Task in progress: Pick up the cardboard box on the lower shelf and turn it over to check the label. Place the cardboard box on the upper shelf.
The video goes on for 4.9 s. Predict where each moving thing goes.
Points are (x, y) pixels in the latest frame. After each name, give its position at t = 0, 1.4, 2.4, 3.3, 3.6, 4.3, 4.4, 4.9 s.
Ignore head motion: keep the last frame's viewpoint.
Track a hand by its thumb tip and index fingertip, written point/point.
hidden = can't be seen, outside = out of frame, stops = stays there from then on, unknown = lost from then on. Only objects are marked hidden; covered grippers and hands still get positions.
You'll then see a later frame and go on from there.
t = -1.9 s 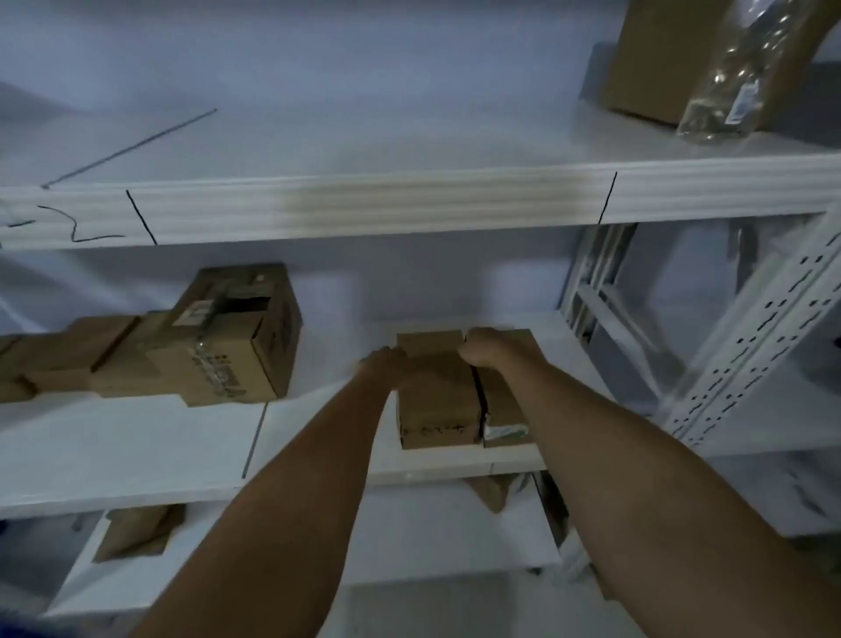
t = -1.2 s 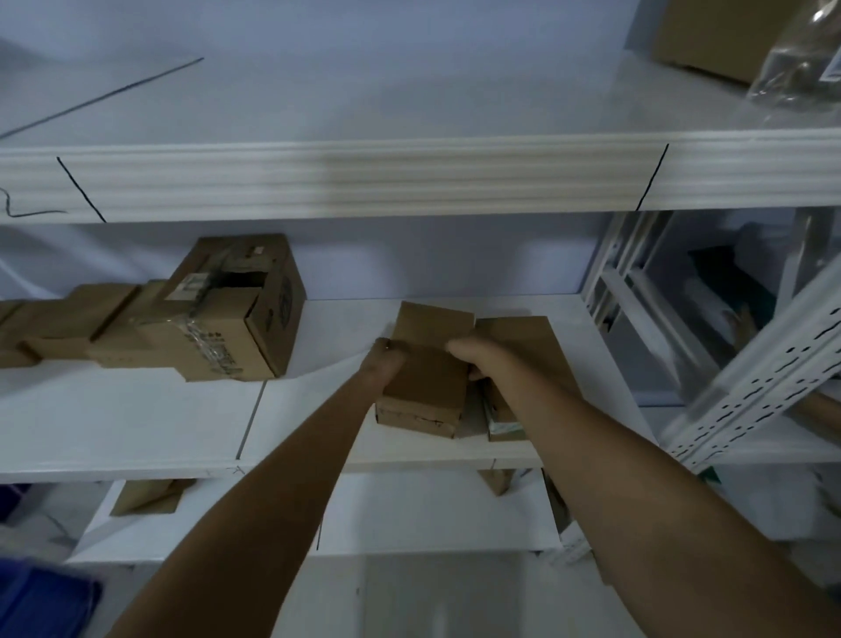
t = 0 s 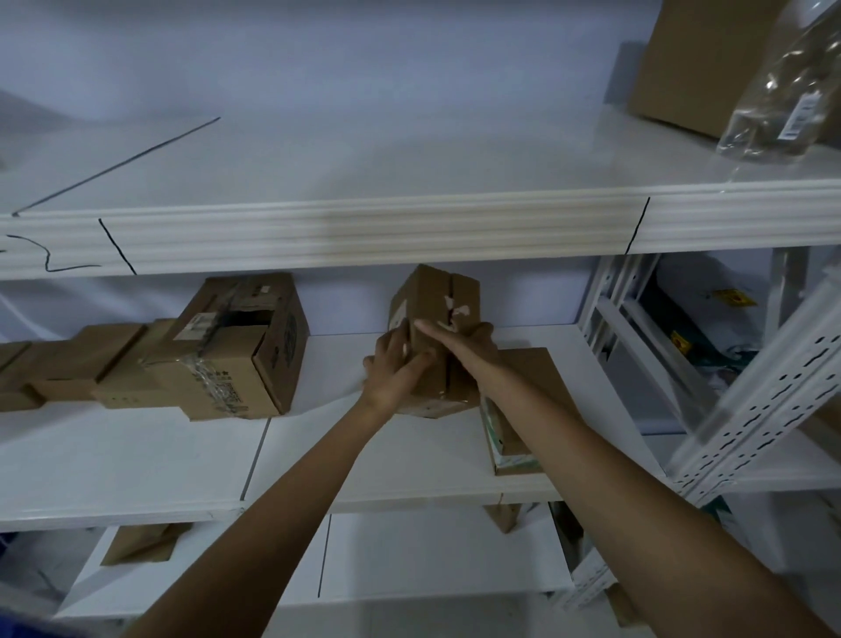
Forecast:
tall cardboard box with white shipping label: (435, 339) (438, 358) (247, 466) outside outside outside outside outside
left hand: (433, 347)/(413, 322) (413, 362)/(414, 355) (147, 501)/(203, 466) outside outside outside outside outside
right hand: (421, 315)/(468, 325) (472, 344)/(464, 353) (257, 463)/(274, 445) outside outside outside outside outside

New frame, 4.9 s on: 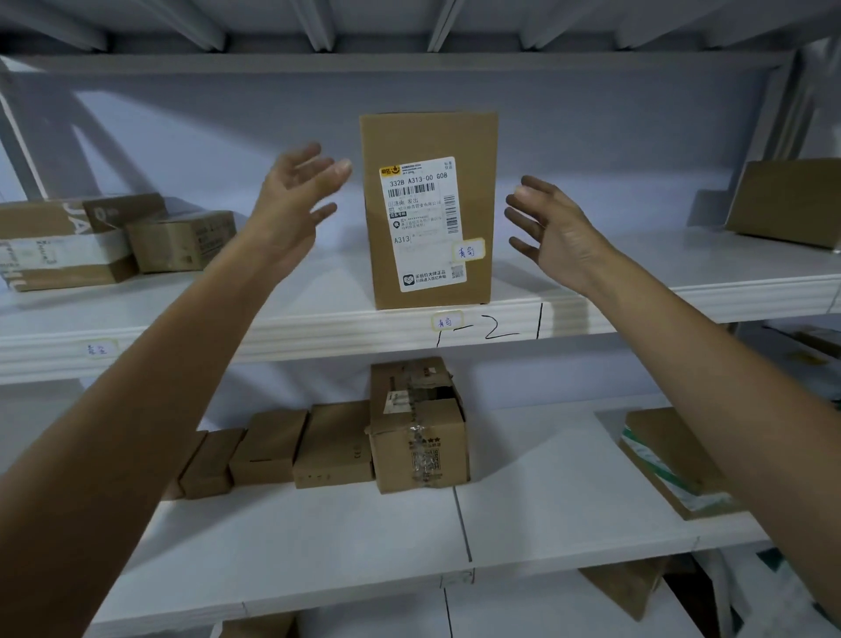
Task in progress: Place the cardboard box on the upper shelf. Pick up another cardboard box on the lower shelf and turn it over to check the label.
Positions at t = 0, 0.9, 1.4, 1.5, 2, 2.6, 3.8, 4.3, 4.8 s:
small cardboard box with green-white tape: (677, 460) (677, 460) (677, 460) (677, 460) (679, 462) (670, 451) (696, 458) (699, 457) (680, 458)
left hand: (358, 168)/(333, 149) (717, 446)/(690, 439) (749, 464)/(741, 471) (729, 457)/(712, 463) (687, 443)/(646, 457) (701, 447)/(675, 463) (757, 446)/(685, 453) (728, 456)/(719, 457) (730, 465)/(680, 463)
right hand: (509, 195)/(515, 182) (807, 414)/(801, 422) (827, 451)/(820, 459) (803, 444)/(799, 455) (728, 440)/(729, 444) (745, 431)/(730, 441) (739, 441)/(718, 440) (765, 439)/(730, 435) (755, 443)/(716, 431)

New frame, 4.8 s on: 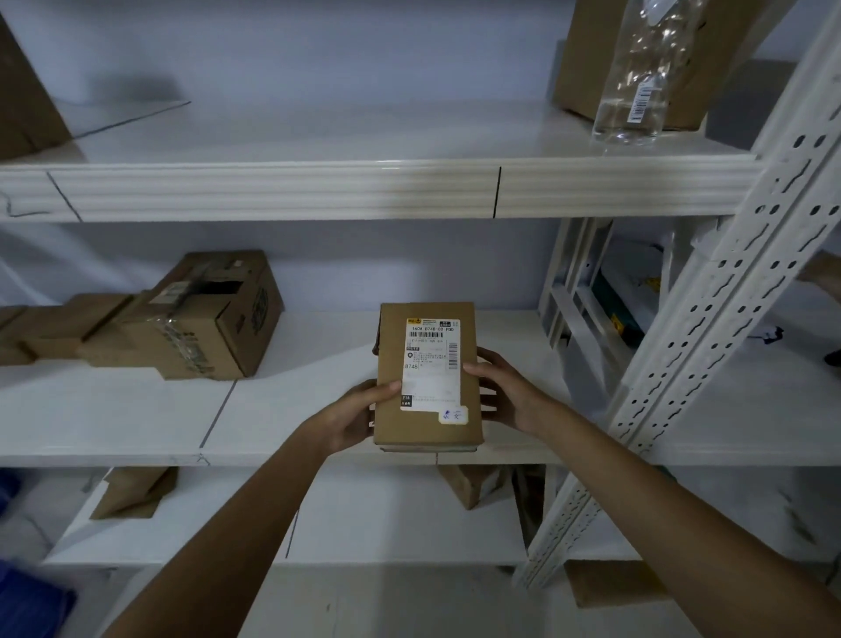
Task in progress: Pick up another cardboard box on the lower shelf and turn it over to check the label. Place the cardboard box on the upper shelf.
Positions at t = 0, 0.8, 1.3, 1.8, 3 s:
small cardboard box with green-white tape: (427, 376) (134, 446) outside outside outside
left hand: (402, 388)/(407, 381) (58, 490)/(129, 454) outside outside outside
right hand: (460, 370)/(461, 353) (171, 428)/(205, 388) outside outside outside

